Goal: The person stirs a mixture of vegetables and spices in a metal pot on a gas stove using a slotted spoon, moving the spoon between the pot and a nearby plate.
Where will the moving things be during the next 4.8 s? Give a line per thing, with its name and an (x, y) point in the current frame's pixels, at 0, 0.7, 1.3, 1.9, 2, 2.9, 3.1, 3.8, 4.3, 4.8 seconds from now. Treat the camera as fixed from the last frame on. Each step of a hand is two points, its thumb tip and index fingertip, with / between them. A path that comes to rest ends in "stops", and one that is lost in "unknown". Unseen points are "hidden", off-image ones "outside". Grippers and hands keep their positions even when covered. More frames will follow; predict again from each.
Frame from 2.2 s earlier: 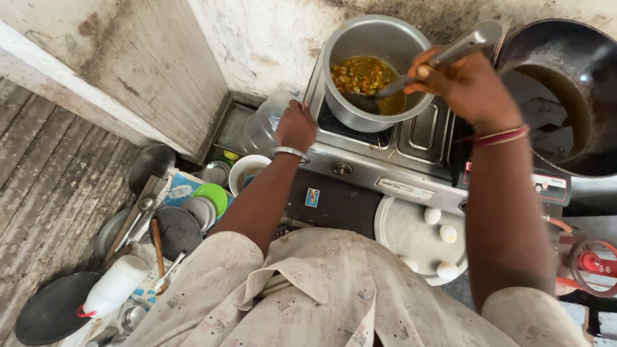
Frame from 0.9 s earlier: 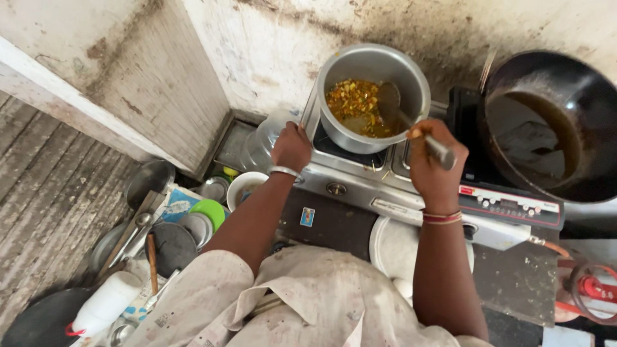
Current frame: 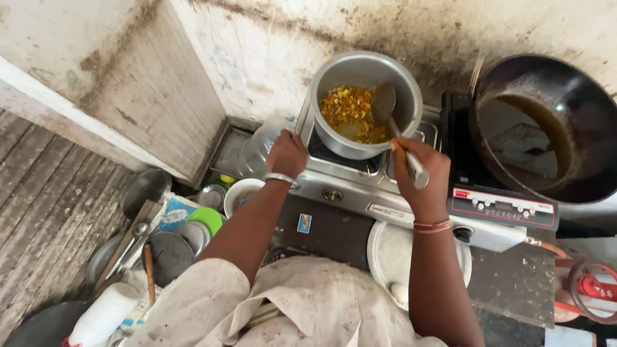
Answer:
metal slotted spoon: (397, 132) (392, 131) (385, 130) (389, 127) (387, 128) (367, 116) (384, 118) (394, 122) (387, 126) (383, 134)
right hand: (395, 145)/(397, 138) (390, 148)/(392, 139) (386, 152)/(385, 139) (391, 147)/(390, 136) (388, 149)/(387, 137) (373, 129)/(371, 121) (399, 136)/(394, 129) (415, 152)/(407, 142) (410, 147)/(403, 141) (401, 134)/(395, 125)

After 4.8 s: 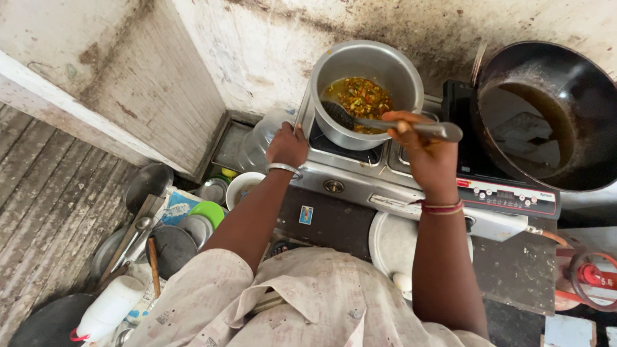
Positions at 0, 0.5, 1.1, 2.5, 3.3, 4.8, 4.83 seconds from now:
metal slotted spoon: (382, 124) (392, 135) (402, 115) (386, 116) (404, 85) (379, 62) (378, 65)
right hand: (400, 123)/(394, 115) (407, 138)/(405, 129) (413, 126)/(413, 117) (399, 127)/(398, 117) (418, 87)/(410, 87) (374, 55)/(388, 64) (371, 58)/(387, 68)

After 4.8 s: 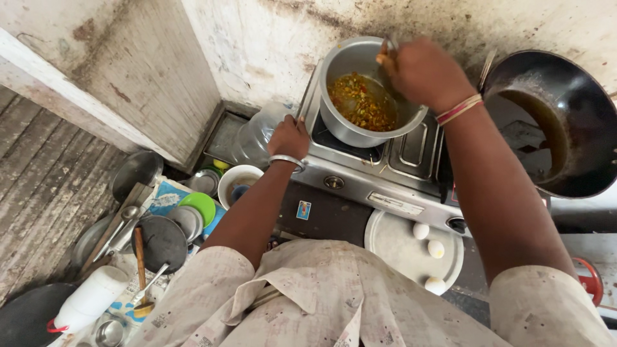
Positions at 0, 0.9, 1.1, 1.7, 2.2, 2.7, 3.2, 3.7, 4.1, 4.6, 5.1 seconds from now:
metal slotted spoon: (389, 64) (393, 93) (392, 86) (403, 108) (420, 94) (388, 88) (409, 114) (397, 121) (404, 119) (419, 106) (396, 90)
right hand: (383, 56)/(397, 66) (396, 93)/(388, 95) (393, 72)/(389, 76) (432, 91)/(425, 94) (429, 105)/(426, 96) (396, 105)/(392, 98) (432, 116)/(425, 111) (425, 120)/(414, 118) (440, 119)/(428, 117) (450, 117)/(443, 111) (396, 96)/(395, 88)

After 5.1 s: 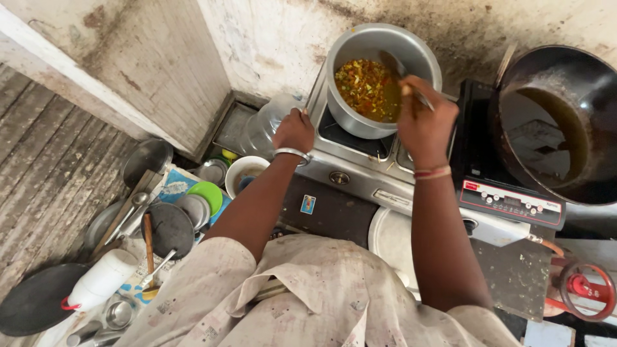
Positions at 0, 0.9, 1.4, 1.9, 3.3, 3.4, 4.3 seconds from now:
metal slotted spoon: (407, 83) (404, 114) (391, 92) (402, 89) (415, 124) (420, 121) (429, 121)
right hand: (406, 89)/(406, 81) (420, 121)/(423, 116) (401, 96)/(404, 91) (413, 93)/(416, 92) (435, 117)/(433, 122) (434, 118)/(433, 121) (452, 108)/(447, 117)

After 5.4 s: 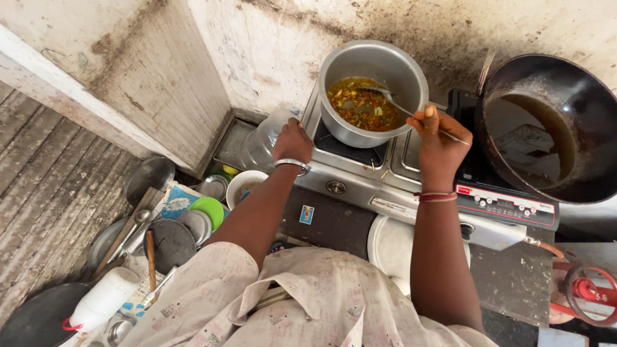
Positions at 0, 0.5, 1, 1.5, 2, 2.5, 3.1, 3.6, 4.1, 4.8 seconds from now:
metal slotted spoon: (408, 113) (413, 113) (424, 115) (417, 122) (404, 124) (387, 113) (382, 109) (382, 102) (374, 106) (395, 111)
right hand: (436, 108)/(425, 111) (437, 112)/(424, 115) (465, 124)/(444, 128) (449, 124)/(435, 124) (411, 134)/(417, 124) (392, 135)/(390, 123) (391, 130)/(388, 118) (387, 121)/(381, 109) (383, 128)/(375, 116) (400, 129)/(396, 116)

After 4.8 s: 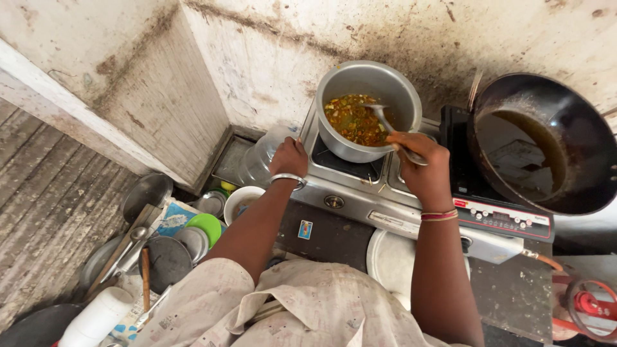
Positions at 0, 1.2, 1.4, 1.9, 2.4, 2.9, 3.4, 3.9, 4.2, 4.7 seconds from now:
metal slotted spoon: (390, 129) (407, 132) (397, 137) (397, 142) stops
right hand: (395, 147)/(392, 134) (421, 138)/(418, 129) (415, 141)/(412, 132) (403, 149)/(404, 143) (400, 157)/(401, 149) (401, 161)/(400, 151) (400, 162)/(399, 153) stops

